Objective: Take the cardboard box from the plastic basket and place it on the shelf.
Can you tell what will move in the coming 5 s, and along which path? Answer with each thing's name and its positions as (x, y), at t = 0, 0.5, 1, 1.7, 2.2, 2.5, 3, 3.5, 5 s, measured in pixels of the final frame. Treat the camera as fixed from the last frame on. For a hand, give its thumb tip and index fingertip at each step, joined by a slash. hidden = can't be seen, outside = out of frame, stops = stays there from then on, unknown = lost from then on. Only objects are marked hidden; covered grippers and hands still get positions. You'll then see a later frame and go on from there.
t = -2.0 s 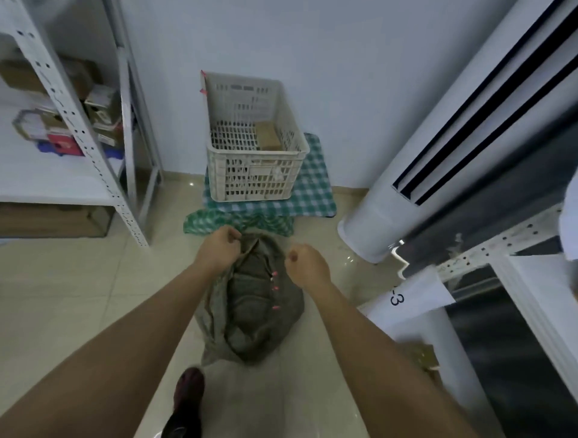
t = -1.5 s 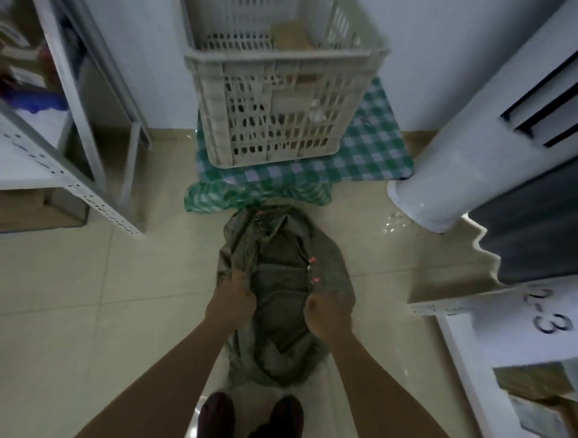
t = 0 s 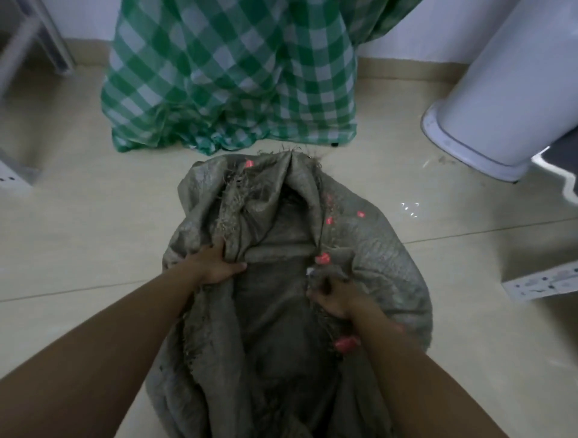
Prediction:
gray-green woven sack: (284, 307) (282, 293) (288, 294) (268, 299) (263, 276) (264, 273) (301, 277) stops
left hand: (250, 260)/(221, 232) (240, 270)/(235, 242) (244, 253)/(226, 217) (231, 307)/(239, 258) (255, 416)/(270, 340) (256, 370)/(254, 323) (240, 250)/(239, 254) unknown
right hand: (298, 288)/(320, 282) (269, 211)/(245, 167) (267, 223)/(282, 173) (287, 286)/(304, 238) (302, 318)/(326, 279) (266, 430)/(273, 359) (275, 251)/(279, 251) unknown

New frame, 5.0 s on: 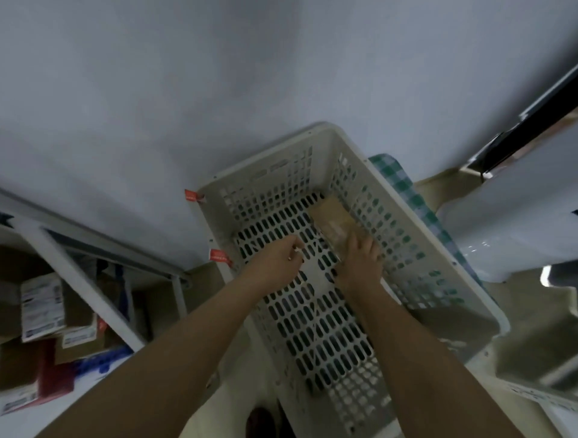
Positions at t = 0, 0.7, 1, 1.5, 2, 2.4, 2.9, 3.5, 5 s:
cardboard box marked 7936: (336, 224) (323, 218) (332, 234) (377, 259) outside outside outside hidden hidden
left hand: (301, 250)/(305, 246) (299, 228)/(298, 226) (330, 208)/(321, 216) (356, 295)/(219, 169) outside/(385, 421) outside/(407, 407) unknown
right hand: (339, 262)/(355, 232) (325, 248)/(345, 222) (367, 270)/(369, 253) (415, 307)/(475, 249) outside/(504, 306) outside outside unknown

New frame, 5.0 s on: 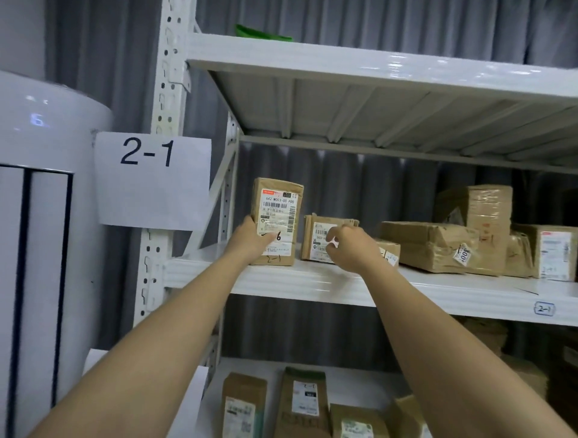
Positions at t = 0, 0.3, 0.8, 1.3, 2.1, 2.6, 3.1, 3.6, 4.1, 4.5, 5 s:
left hand: (274, 236)/(264, 225) (281, 236)/(264, 230) (202, 280)/(195, 260) unknown
right hand: (327, 243)/(325, 236) (332, 249)/(329, 242) (234, 288)/(228, 275) unknown

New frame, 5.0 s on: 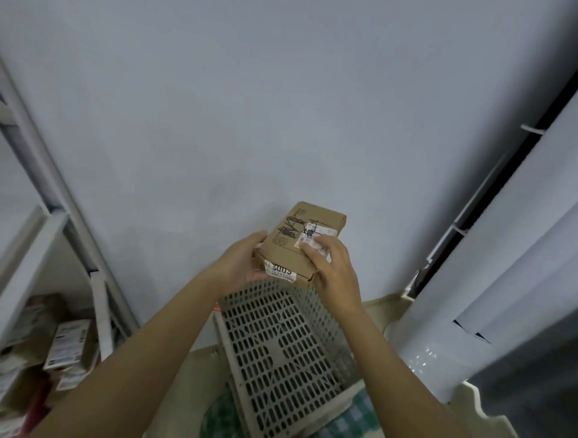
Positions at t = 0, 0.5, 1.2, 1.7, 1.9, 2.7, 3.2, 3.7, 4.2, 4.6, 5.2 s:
flat cardboard box: (301, 244) (296, 244) (274, 258) (254, 366) outside hidden hidden hidden hidden hidden hidden
left hand: (269, 239)/(280, 240) (261, 259)/(267, 239) (255, 267)/(254, 257) (221, 386)/(222, 376) outside unknown
right hand: (312, 266)/(303, 240) (318, 237)/(319, 227) (288, 271)/(287, 254) (255, 396)/(263, 367) outside unknown

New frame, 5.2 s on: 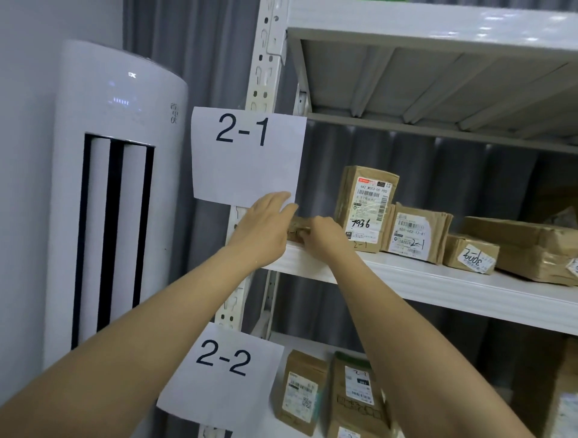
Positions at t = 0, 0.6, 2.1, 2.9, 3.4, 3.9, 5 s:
left hand: (278, 223)/(294, 198) (333, 230)/(320, 233) (350, 225)/(331, 208) (359, 219)/(324, 189) (449, 221)/(445, 207) (501, 239)/(485, 242) (513, 233)/(511, 209)
right hand: (308, 230)/(299, 227) (363, 190)/(388, 151) (401, 216)/(405, 204) (456, 189)/(449, 178) (476, 252)/(455, 232) (556, 226)/(539, 225) outside

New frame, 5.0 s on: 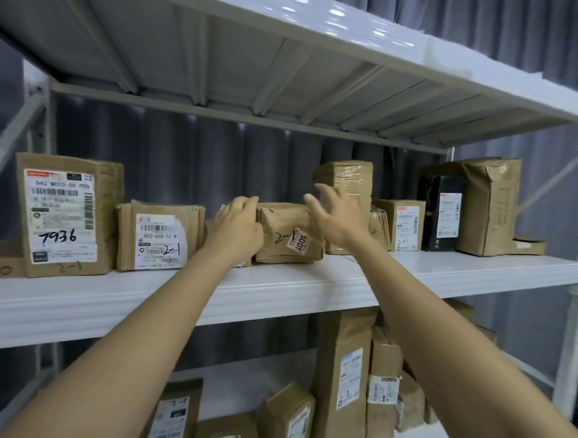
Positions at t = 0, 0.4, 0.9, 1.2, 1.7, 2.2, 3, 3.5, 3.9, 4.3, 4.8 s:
tall cardboard box with red writing: (345, 200) (345, 200) (348, 211) (349, 210) (349, 211) (345, 211) (361, 206) stops
small wrinkled brown parcel: (379, 229) (379, 229) (379, 229) (379, 229) (379, 229) (379, 229) (379, 229) (388, 234) (388, 238) (379, 237) (377, 220)
small upright cardboard box with shipping label: (401, 225) (401, 225) (401, 225) (401, 225) (401, 225) (401, 225) (401, 225) (406, 224) (409, 228) (405, 229) (412, 229)
left hand: (253, 219)/(255, 193) (340, 192)/(326, 176) (360, 183)/(341, 171) (345, 215)/(307, 192) (332, 231)/(302, 204) (329, 232)/(297, 203) (396, 234)/(381, 195) (402, 236)/(382, 206) (402, 238)/(379, 207) (391, 236)/(370, 199) (442, 216)/(419, 170)
right hand: (306, 194)/(316, 181) (361, 191)/(383, 161) (359, 181)/(368, 149) (350, 169)/(350, 146) (342, 183)/(341, 157) (333, 176)/(331, 151) (410, 232)/(395, 186) (407, 216)/(393, 195) (411, 211)/(398, 199) (405, 208)/(387, 197) (452, 200)/(453, 178)

